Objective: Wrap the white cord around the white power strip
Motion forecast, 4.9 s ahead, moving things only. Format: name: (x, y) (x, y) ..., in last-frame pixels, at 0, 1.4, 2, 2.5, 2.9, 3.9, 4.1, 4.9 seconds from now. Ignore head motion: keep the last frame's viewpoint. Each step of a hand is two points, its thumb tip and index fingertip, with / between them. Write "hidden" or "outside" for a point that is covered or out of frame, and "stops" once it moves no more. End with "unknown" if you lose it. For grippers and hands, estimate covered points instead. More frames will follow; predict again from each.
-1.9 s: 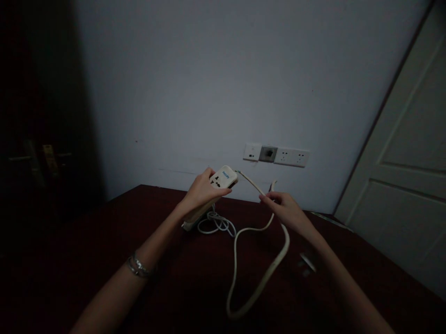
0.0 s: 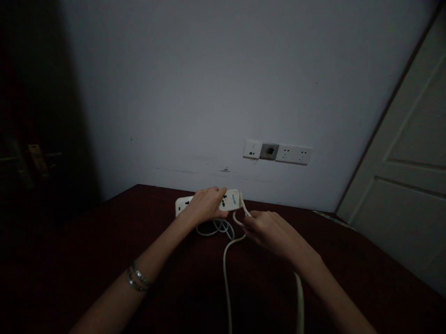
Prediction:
white power strip with cord: (208, 204) (232, 238) (214, 202) (204, 197) (212, 204) (232, 228) (225, 218) (215, 210)
left hand: (226, 214)/(224, 196) (250, 267)/(276, 238) (233, 210)/(238, 182) (219, 188)/(214, 169) (231, 208)/(234, 185) (251, 251)/(265, 209) (240, 238)/(253, 199) (231, 228)/(242, 195)
right hand: (247, 226)/(244, 225) (281, 243)/(259, 223) (280, 214)/(277, 228) (262, 220)/(265, 229) (251, 236)/(252, 245) (274, 199)/(265, 199) (282, 194)/(275, 189) (296, 213)/(293, 216)

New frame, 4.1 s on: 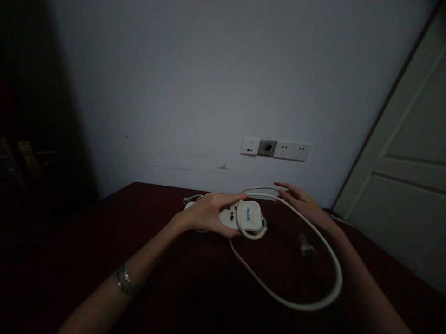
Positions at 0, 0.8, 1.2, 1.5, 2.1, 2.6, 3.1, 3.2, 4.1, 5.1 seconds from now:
white power strip with cord: (222, 216) (212, 208) (214, 210) (215, 211) (210, 209) (213, 219) (220, 221) (226, 221) (214, 203) (230, 209)
left hand: (237, 235)/(250, 196) (228, 226)/(239, 192) (230, 230)/(243, 195) (231, 232)/(245, 196) (227, 227)/(239, 194) (230, 243)/(247, 213) (233, 250)/(254, 211) (235, 250)/(253, 206) (233, 203)/(235, 187) (244, 210)/(228, 170)
right hand: (279, 191)/(273, 186) (293, 210)/(291, 213) (295, 216)/(291, 220) (294, 222)/(289, 224) (292, 196)/(284, 193) (250, 225)/(247, 192) (256, 200)/(250, 182) (256, 199)/(247, 185) (255, 204)/(247, 200) (256, 194)/(249, 194)

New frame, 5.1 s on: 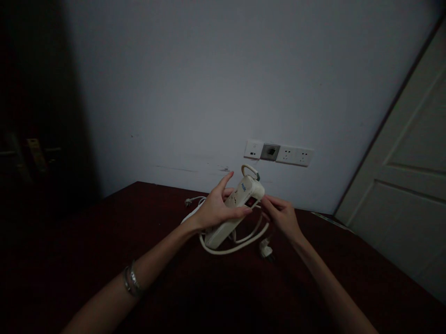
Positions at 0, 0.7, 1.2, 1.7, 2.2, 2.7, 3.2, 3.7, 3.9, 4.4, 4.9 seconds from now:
white power strip with cord: (233, 212) (226, 210) (215, 201) (204, 207) (207, 207) (213, 208) (229, 228) (230, 232) (222, 217) (210, 199) (218, 208)
left hand: (248, 213)/(232, 173) (242, 208)/(227, 173) (233, 207)/(233, 181) (220, 219)/(223, 201) (223, 203)/(226, 193) (230, 220)/(235, 198) (241, 251)/(258, 227) (248, 255)/(271, 216) (236, 242)/(258, 201) (225, 196)/(227, 178) (235, 208)/(238, 193)
right hand: (260, 197)/(253, 197) (263, 201)/(257, 197) (250, 222)/(248, 223) (275, 222)/(260, 219) (269, 219)/(258, 217) (259, 230)/(248, 226) (283, 207)/(276, 205) (284, 205)/(282, 210) (295, 202)/(295, 209) (283, 239)/(271, 233) (269, 208)/(254, 199)

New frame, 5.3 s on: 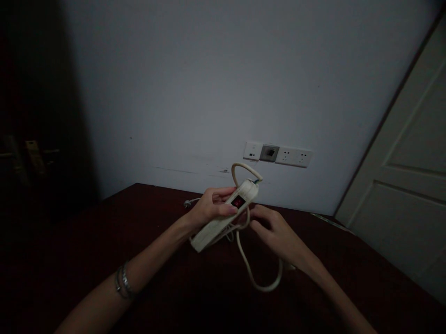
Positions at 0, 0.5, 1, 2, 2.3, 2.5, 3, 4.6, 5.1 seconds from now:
white power strip with cord: (224, 215) (202, 197) (205, 197) (223, 234) (219, 241) (222, 249) (232, 255) (162, 170) (154, 181)
left hand: (238, 213)/(247, 202) (221, 189)/(214, 163) (221, 203)/(223, 178) (241, 261)/(258, 225) (239, 267)/(248, 243) (243, 282)/(255, 251) (252, 292)/(294, 269) (168, 156)/(161, 140) (160, 167)/(151, 161)
right hand: (245, 220)/(240, 227) (240, 221)/(244, 230) (240, 232)/(245, 234) (284, 256)/(298, 252) (277, 250)/(294, 241) (273, 251)/(294, 238) (274, 251)/(284, 241) unknown

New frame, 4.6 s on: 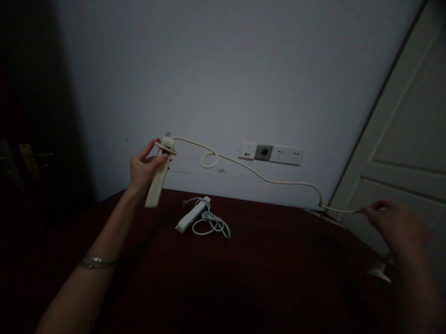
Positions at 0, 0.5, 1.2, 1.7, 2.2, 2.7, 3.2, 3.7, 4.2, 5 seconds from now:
white power strip with cord: (160, 171) (152, 181) (212, 227) (218, 268) (195, 226) (195, 224) (187, 245) (199, 292) (204, 296) (190, 203)
left hand: (166, 157)/(159, 142) (158, 168)/(148, 162) (235, 241)/(243, 203) (226, 316)/(255, 248) (216, 238)/(218, 188) (217, 229)/(216, 204) (211, 257)/(222, 238) outside/(240, 314) outside/(252, 316) (213, 201)/(213, 178)

